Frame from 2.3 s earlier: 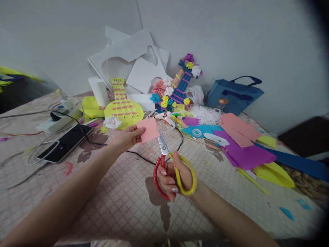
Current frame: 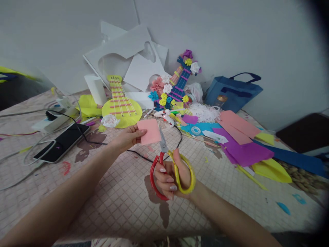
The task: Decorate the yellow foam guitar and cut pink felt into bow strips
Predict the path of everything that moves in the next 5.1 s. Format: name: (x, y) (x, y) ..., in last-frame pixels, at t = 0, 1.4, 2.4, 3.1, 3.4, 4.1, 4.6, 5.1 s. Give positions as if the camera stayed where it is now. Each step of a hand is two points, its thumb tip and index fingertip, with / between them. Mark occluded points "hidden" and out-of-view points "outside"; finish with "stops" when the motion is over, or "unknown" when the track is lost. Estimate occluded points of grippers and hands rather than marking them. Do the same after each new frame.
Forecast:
red and yellow handled scissors: (167, 161) (167, 161) (168, 159) (183, 143) (184, 145) (198, 134) (201, 134) (201, 134)
small pink felt square: (149, 132) (150, 134) (152, 138) (137, 129) stops
long pink felt sheet: (238, 127) (238, 127) (238, 127) (238, 127) (238, 127) (238, 127) (238, 127) (248, 122)
left hand: (147, 132)/(149, 129) (147, 133)/(149, 132) (150, 139)/(153, 135) (138, 127)/(136, 128) (135, 129)/(133, 125) (146, 135)/(148, 131) (150, 137)/(151, 137) (150, 138)/(151, 137)
right hand: (176, 148)/(165, 172) (175, 149)/(165, 172) (176, 148)/(163, 169) (185, 135)/(175, 148) (176, 144)/(181, 147) (200, 134)/(204, 128) (229, 126)/(229, 123) unknown

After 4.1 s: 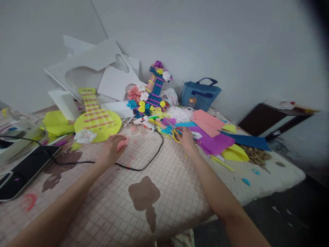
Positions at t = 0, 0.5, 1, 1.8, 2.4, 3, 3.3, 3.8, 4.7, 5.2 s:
long pink felt sheet: (208, 123) (208, 123) (211, 118) (225, 100) (224, 113) (137, 173) (139, 172) (137, 172) (131, 174) (132, 177)
left hand: (126, 145)/(128, 140) (130, 147)/(131, 145) (130, 147)/(132, 145) (153, 152)/(148, 130) (159, 151)/(151, 152) (92, 168)/(89, 165) (106, 170)/(106, 166) (113, 167)/(115, 164) (147, 166)/(149, 159) (125, 196)/(129, 197)
right hand: (179, 134)/(181, 129) (200, 124)/(201, 121) unknown

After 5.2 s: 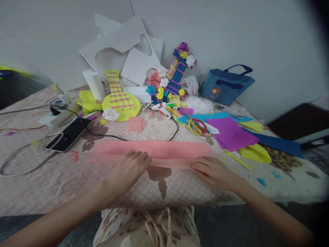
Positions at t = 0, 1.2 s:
left hand: (143, 167)/(146, 168) (124, 134)/(123, 135)
right hand: (197, 170)/(191, 170) (190, 134)/(191, 136)

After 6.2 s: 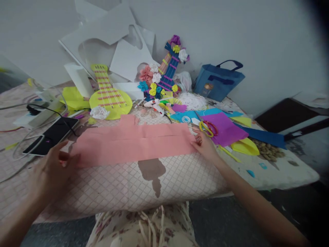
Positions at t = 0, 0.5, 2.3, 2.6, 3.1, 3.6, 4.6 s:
red and yellow handled scissors: (205, 127) (205, 127) (214, 132) (212, 141) (217, 147) (217, 152) (216, 153)
left hand: (77, 154)/(65, 140) (130, 183)/(138, 162) (157, 132)/(156, 128) (176, 136)/(174, 130) (176, 137)/(174, 137) (175, 136)/(174, 135) (188, 155)/(201, 149)
right hand: (193, 141)/(193, 131) (181, 170)/(172, 155) (209, 137)/(211, 128) (208, 147)/(210, 138) (216, 152)/(217, 144) (216, 158)/(213, 149) (219, 158)/(214, 150)

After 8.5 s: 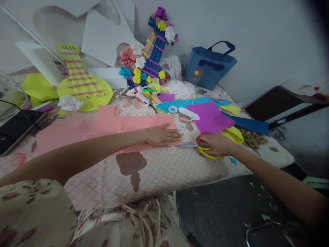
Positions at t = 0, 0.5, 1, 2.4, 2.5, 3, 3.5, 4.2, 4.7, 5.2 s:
red and yellow handled scissors: (199, 145) (200, 146) (196, 146) (197, 147) (197, 147) (194, 147) stops
right hand: (203, 151)/(202, 145) (202, 151)/(201, 143) (199, 152)/(197, 144) (200, 151)/(199, 145) (200, 151)/(198, 145) (197, 152)/(197, 145) stops

